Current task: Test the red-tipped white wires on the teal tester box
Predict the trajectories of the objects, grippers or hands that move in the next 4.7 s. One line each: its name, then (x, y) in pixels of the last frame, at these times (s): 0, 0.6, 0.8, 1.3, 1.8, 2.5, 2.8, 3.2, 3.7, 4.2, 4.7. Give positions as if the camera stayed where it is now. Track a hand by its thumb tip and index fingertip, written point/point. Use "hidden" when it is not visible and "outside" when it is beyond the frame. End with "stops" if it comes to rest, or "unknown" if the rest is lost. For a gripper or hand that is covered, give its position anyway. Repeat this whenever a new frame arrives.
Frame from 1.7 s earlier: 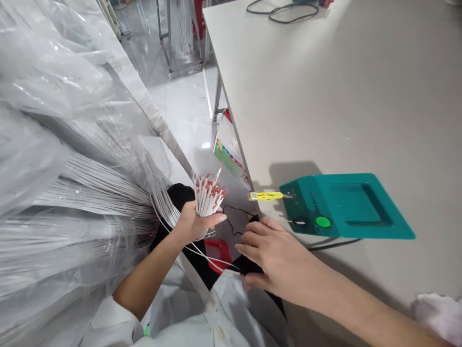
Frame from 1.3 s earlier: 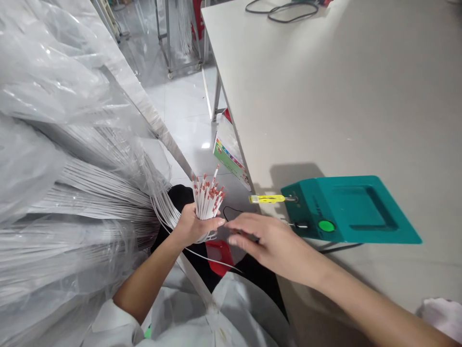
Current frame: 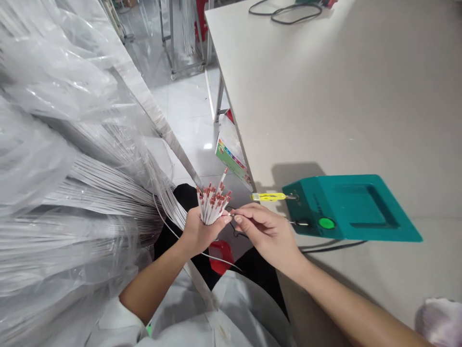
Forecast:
bundle of red-tipped white wires: (212, 206) (221, 211) (218, 207) (211, 206) (211, 218) (208, 205) (209, 207) (211, 208) (215, 212) (215, 208) (212, 212)
left hand: (229, 216)/(227, 218) (236, 230)/(234, 228) (231, 230)/(227, 229) (229, 219)/(225, 223) (232, 239)/(228, 232) (233, 217)/(230, 221) (231, 219)/(230, 223) (232, 218)/(228, 228) (236, 225)/(232, 231) (236, 219)/(232, 231) (235, 222)/(230, 231)
right hand: (238, 219)/(231, 218) (240, 224)/(234, 227) (246, 229)/(232, 230) (248, 216)/(237, 213) (236, 234)/(231, 237) (240, 215)/(232, 213) (241, 219)/(234, 216) (242, 217)/(234, 214) (244, 221)/(243, 233) (244, 217)/(237, 215) (236, 217)/(238, 223)

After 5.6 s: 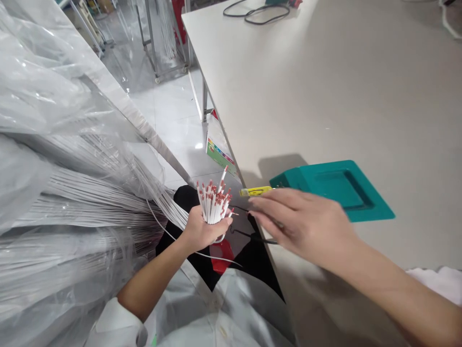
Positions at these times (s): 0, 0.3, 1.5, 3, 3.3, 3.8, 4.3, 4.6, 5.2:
bundle of red-tipped white wires: (214, 205) (220, 195) (227, 189) (201, 203) (212, 208) (193, 211) (187, 210) (194, 207) (196, 206)
left hand: (232, 221)/(229, 215) (239, 211)/(237, 197) (249, 201)/(242, 193) (226, 213)/(221, 211) (232, 226)/(229, 215) (215, 221)/(213, 225) (209, 219)/(209, 214) (214, 218)/(214, 211) (220, 216)/(217, 217)
right hand: (256, 212)/(251, 204) (278, 191)/(269, 195) (269, 190)/(274, 193) (236, 218)/(230, 208) (228, 214)/(223, 212) (216, 215)/(216, 219) (211, 218)/(201, 219) (218, 215)/(209, 214) (224, 211)/(216, 214)

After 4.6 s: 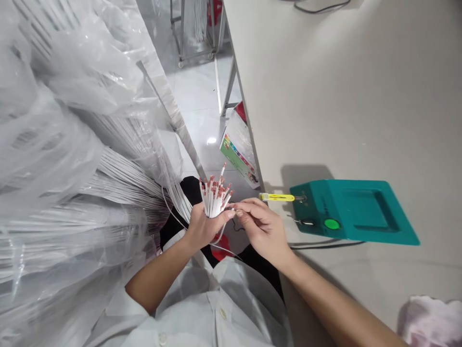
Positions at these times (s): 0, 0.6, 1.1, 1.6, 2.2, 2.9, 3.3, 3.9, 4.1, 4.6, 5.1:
bundle of red-tipped white wires: (214, 200) (217, 199) (220, 198) (215, 199) (212, 200) (211, 196) (220, 197) (226, 199) (229, 203) (228, 194) (232, 185)
left hand: (234, 213)/(233, 206) (239, 211)/(236, 213) (243, 209)/(238, 212) (236, 209)/(233, 211) (236, 219)/(228, 217) (237, 209)/(235, 211) (241, 210)/(240, 221) (248, 212)/(244, 215) (250, 217)/(246, 222) (249, 211)/(246, 201) (255, 198)/(249, 187)
right hand: (238, 211)/(229, 209) (245, 208)/(236, 209) (251, 205)/(245, 209) (260, 204)/(251, 197) (245, 212)/(240, 216) (242, 202)/(236, 205) (246, 210)/(241, 208) (261, 217)/(252, 208) (258, 214)/(246, 215) (292, 206)/(288, 200) (291, 197)/(285, 196)

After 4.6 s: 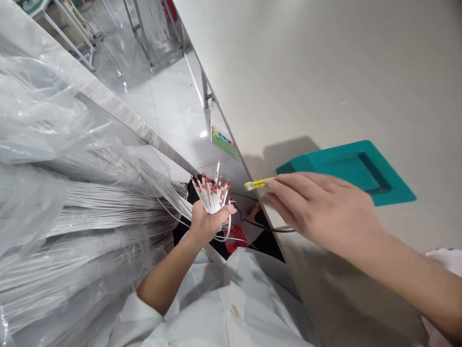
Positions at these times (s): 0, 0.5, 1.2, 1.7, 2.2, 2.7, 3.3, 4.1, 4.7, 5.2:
bundle of red-tipped white wires: (212, 196) (214, 186) (220, 184) (221, 184) (216, 188) (200, 197) (211, 201) (199, 197) (204, 200) (211, 202)
left hand: (234, 208)/(232, 198) (237, 193)/(232, 183) (244, 193)/(237, 181) (245, 191)/(238, 181) (239, 196)/(233, 186) (224, 211)/(227, 210) (234, 217)/(232, 217) (220, 205)/(223, 209) (223, 203)/(221, 202) (228, 205)/(229, 205)
right hand: (270, 195)/(266, 190) (273, 183)/(268, 183) (270, 180)/(273, 190) (265, 181)/(263, 180) (252, 198)/(252, 171) (233, 207)/(224, 200) (240, 211)/(235, 206) (230, 203)/(229, 212) (230, 208)/(227, 214) (233, 203)/(228, 205)

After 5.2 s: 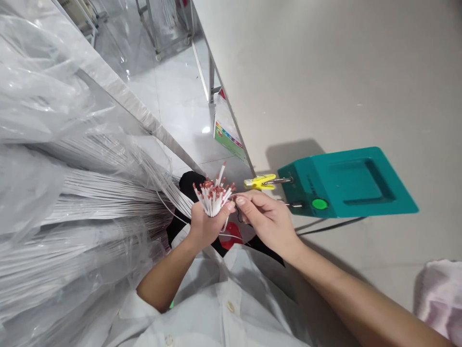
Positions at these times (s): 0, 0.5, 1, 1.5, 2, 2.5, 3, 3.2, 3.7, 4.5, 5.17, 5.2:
bundle of red-tipped white wires: (214, 199) (211, 197) (212, 200) (195, 200) (200, 199) (203, 200) (212, 203) (205, 199) (225, 201) (224, 177) (228, 180) (228, 180)
left hand: (232, 203)/(232, 202) (234, 210)/(231, 208) (235, 218)/(234, 209) (219, 220)/(218, 221) (225, 212)/(224, 216) (228, 210)/(229, 216) (232, 211)/(233, 217) (229, 209)/(230, 211) (240, 213)/(238, 207) (248, 189)/(246, 182) (251, 191)/(244, 182) (251, 191)/(244, 183)
right hand: (238, 200)/(232, 203) (238, 202)/(235, 211) (236, 217)/(227, 216) (222, 215)/(220, 217) (229, 207)/(223, 207) (233, 208)/(227, 206) (241, 216)/(239, 214) (250, 214)/(242, 211) (249, 212)/(251, 216) (284, 177)/(277, 193) (267, 185)/(257, 167) (267, 186)/(256, 167)

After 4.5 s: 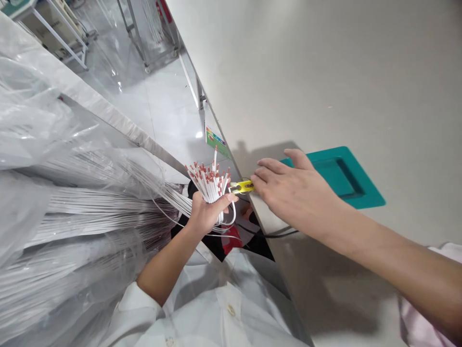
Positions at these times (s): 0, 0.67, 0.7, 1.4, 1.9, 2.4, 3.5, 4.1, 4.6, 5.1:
bundle of red-tipped white wires: (211, 184) (215, 187) (215, 187) (197, 201) (206, 205) (209, 206) (178, 201) (196, 214) (198, 206) (198, 208)
left hand: (233, 195)/(232, 188) (237, 196)/(231, 188) (237, 196)/(231, 188) (220, 214)/(220, 210) (226, 223)/(224, 221) (228, 221)/(225, 213) (201, 205)/(202, 209) (216, 220)/(213, 216) (215, 223)/(211, 222) (220, 218)/(216, 226)
right hand: (264, 181)/(260, 196) (250, 190)/(240, 173) (251, 190)/(239, 172) (229, 216)/(221, 207) (241, 203)/(241, 207) (224, 208)/(225, 215) (222, 231)/(214, 231) (212, 220)/(211, 218) (225, 225)/(215, 227) (236, 224)/(223, 230)

